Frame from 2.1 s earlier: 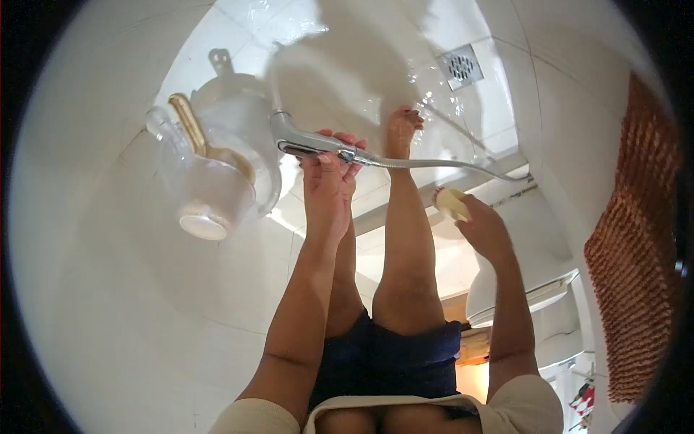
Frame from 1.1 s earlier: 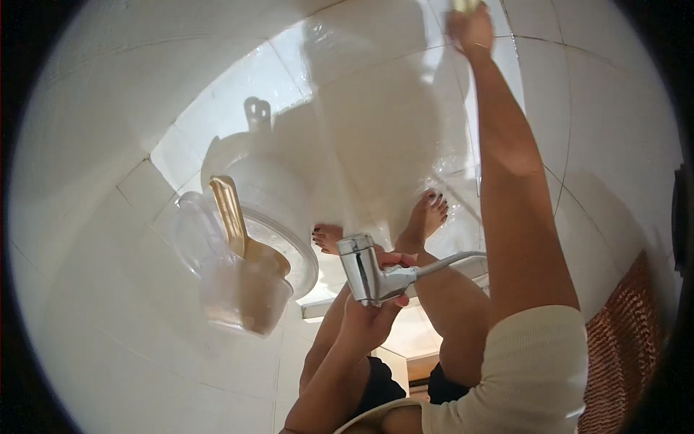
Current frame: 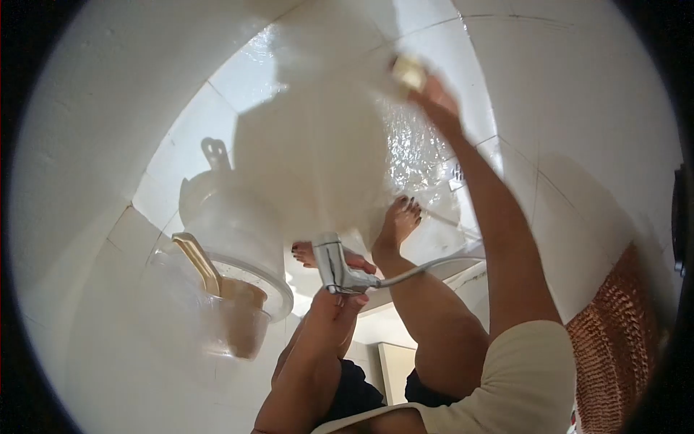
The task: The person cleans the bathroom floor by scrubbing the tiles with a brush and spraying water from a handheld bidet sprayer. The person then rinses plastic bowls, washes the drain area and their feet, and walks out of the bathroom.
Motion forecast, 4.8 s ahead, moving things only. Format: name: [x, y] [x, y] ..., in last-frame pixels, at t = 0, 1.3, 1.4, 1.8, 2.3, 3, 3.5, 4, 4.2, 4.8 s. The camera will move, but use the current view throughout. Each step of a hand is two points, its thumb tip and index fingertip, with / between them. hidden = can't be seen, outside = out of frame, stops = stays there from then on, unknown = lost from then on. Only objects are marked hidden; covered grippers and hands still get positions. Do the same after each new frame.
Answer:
chrome bidet sprayer: [340, 273] [339, 326] [334, 329] [343, 326] [295, 330] [256, 297] [252, 295] [262, 290] [262, 292] [266, 300]
cream scrub brush with red bristles: [409, 73] [277, 113] [244, 98] [245, 162] [213, 246] [167, 170] [145, 213] [174, 232] [169, 229] [252, 230]
left hand: [374, 298]/[370, 270] [352, 344]/[343, 319] [349, 344]/[339, 320] [351, 345]/[345, 325] [307, 352]/[294, 327] [266, 322]/[261, 301] [260, 315]/[252, 296] [271, 311]/[265, 294] stops
right hand: [409, 92]/[420, 66] [284, 135]/[281, 106] [249, 118]/[252, 84] [251, 178]/[243, 158] [226, 250]/[207, 243] [175, 173]/[160, 162] [152, 215]/[142, 207] [179, 231]/[167, 225] [173, 227]/[165, 225] [258, 228]/[252, 231]

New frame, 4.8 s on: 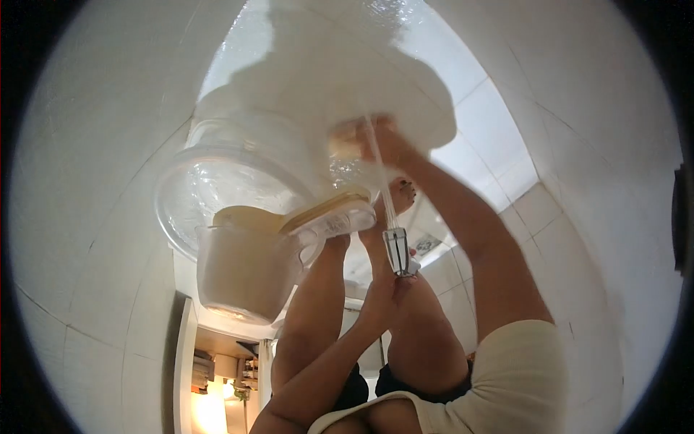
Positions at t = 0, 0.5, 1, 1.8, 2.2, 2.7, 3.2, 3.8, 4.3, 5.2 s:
chrome bidet sprayer: [399, 253] [395, 267] [398, 268] [405, 268] [415, 274] [438, 261] [456, 258] [453, 270] [450, 282] [462, 307]
cream scrub brush with red bristles: [345, 139] [298, 35] [352, 65] [418, 114] [435, 141] [467, 216] [506, 180] [471, 214] [441, 239] [405, 255]
left hand: [410, 276]/[407, 252] [412, 284]/[408, 263] [415, 284]/[410, 264] [425, 278]/[410, 257] [426, 288]/[424, 271] [446, 276]/[439, 257] [462, 274]/[448, 251] [457, 286]/[447, 261] [453, 299]/[444, 273] [458, 330]/[453, 314]
right hand: [358, 148]/[342, 138] [321, 47]/[307, 25] [406, 66]/[412, 41] [418, 133]/[435, 124] [438, 159]/[457, 150] [476, 214]/[478, 225] [525, 183]/[526, 191] [476, 223]/[473, 217] [447, 242]/[447, 243] [448, 320]/[456, 303]

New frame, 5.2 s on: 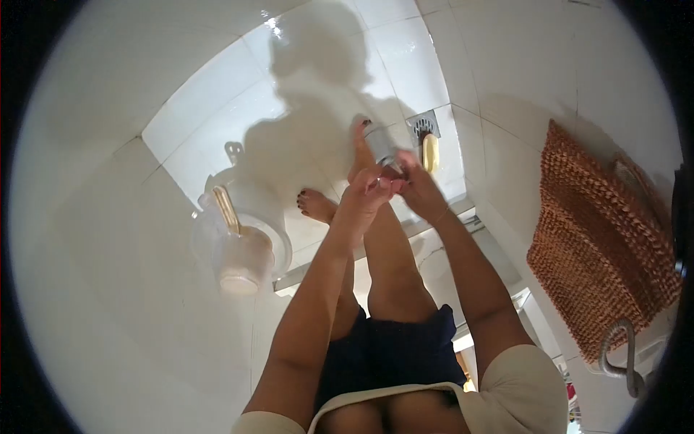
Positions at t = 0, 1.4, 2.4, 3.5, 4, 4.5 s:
chrome bidet sprayer: [384, 152] [253, 113] [263, 93] [246, 169] [241, 201] [281, 177]
clear plastic bucket stacked with dippers: [243, 241] [235, 248] [199, 232] [176, 159] stops
left hand: [388, 181]/[385, 168] [241, 273]/[239, 269] [223, 260]/[217, 249] [262, 292]/[264, 284] [295, 312]/[295, 304] [274, 295]/[278, 285]
right hand: [390, 179]/[390, 154] [255, 108]/[253, 118] [268, 85]/[260, 97] [239, 164]/[247, 170] [235, 196]/[253, 201] [271, 178]/[285, 170]

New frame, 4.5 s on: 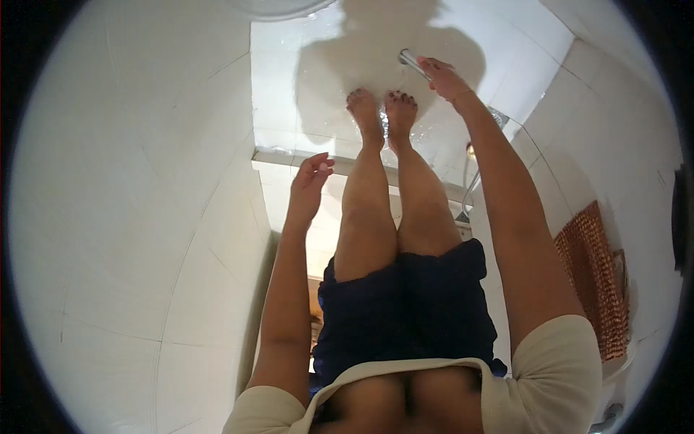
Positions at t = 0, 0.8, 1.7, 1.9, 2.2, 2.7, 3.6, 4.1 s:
chrome bidet sprayer: [415, 64] [500, 110] [531, 161] [540, 183] [516, 230] [486, 229] [468, 223] [487, 192]
cream scrub brush with red bristles: [472, 150] [472, 150] [472, 150] [472, 150] [472, 150] [472, 150] [325, 117] [280, 148]
left hand: [326, 164]/[328, 155] [438, 91]/[423, 87] [517, 179]/[514, 167] [520, 198]/[525, 185] [497, 240]/[504, 236] [478, 231]/[483, 225] [471, 230]/[463, 222] [491, 206]/[482, 191]
right hand: [415, 57]/[416, 62] [504, 116]/[494, 111] [532, 177]/[525, 176] [541, 203]/[539, 197] [468, 252]/[466, 247] [438, 163]/[440, 165] [335, 124]/[321, 118] [293, 152]/[277, 151]

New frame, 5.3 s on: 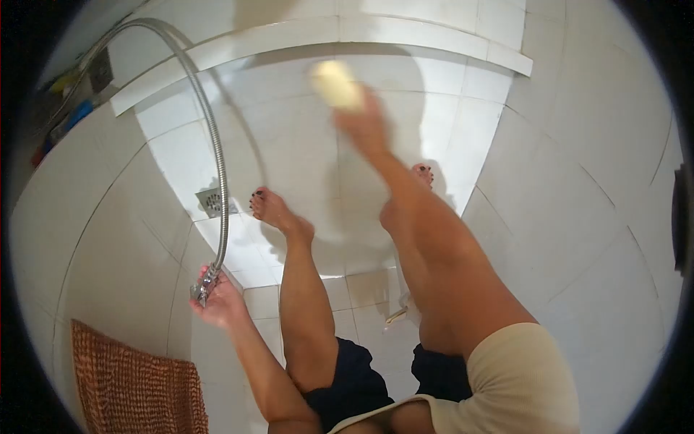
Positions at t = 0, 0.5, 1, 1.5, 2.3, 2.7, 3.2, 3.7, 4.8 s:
chrome bidet sprayer: [205, 286] [203, 282] [200, 282] [204, 276] [203, 274] [207, 277] [210, 277] [192, 289] [167, 301]
cream scrub brush with red bristles: [337, 86] [383, 89] [510, 94] [497, 128] [453, 151] [396, 141] [312, 119] [275, 71] [179, 134]
left hand: [190, 292]/[198, 274] [192, 289]/[201, 265] [194, 289]/[197, 263] [194, 283]/[200, 260] [191, 282]/[203, 259] [193, 287]/[205, 263] [197, 288]/[207, 266] [182, 308]/[184, 281] [167, 315]/[165, 286]
right hand: [342, 108]/[356, 85] [381, 113]/[402, 97] [504, 89]/[517, 97] [487, 128]/[496, 133] [453, 162]/[456, 161] [387, 156]/[394, 159] [311, 138]/[327, 133] [277, 92]/[280, 71] [186, 142]/[182, 133]

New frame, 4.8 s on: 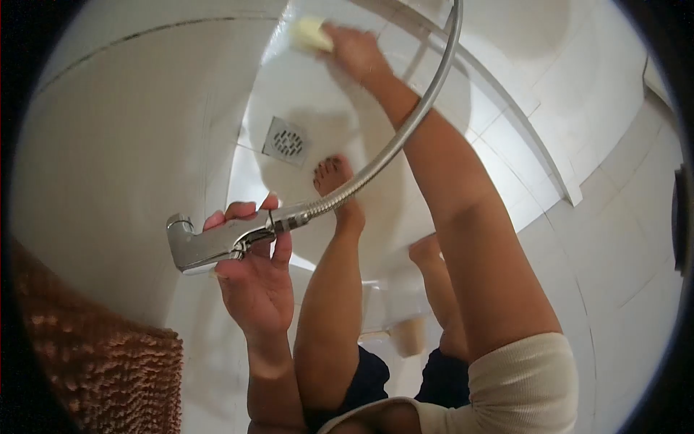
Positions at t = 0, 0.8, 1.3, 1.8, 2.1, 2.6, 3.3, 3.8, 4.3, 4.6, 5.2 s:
chrome bidet sprayer: [226, 241] [252, 257] [360, 285] [506, 254] [513, 239] [541, 255] [538, 271] [518, 279] [520, 275] [502, 276] [520, 292]
cream scrub brush with red bristles: [312, 35] [407, 53] [309, 159] stops
left hand: [224, 268]/[223, 210] [250, 283]/[251, 228] [367, 295]/[357, 267] [465, 308]/[465, 299] [475, 251]/[468, 242] [506, 220]/[496, 207] [470, 240]/[462, 231] [438, 239]/[432, 231] [451, 238]/[445, 228] [466, 230]/[464, 212] [448, 224]/[441, 208]
right hand: [325, 49]/[330, 37] [400, 77]/[408, 77] [478, 232]/[505, 212] [498, 270]/[504, 259] [514, 240]/[518, 236] [545, 253]/[543, 259] [536, 282]/[536, 286] [524, 287]/[527, 277] [520, 281]/[522, 276] [508, 277]/[512, 273] [522, 292]/[526, 285]

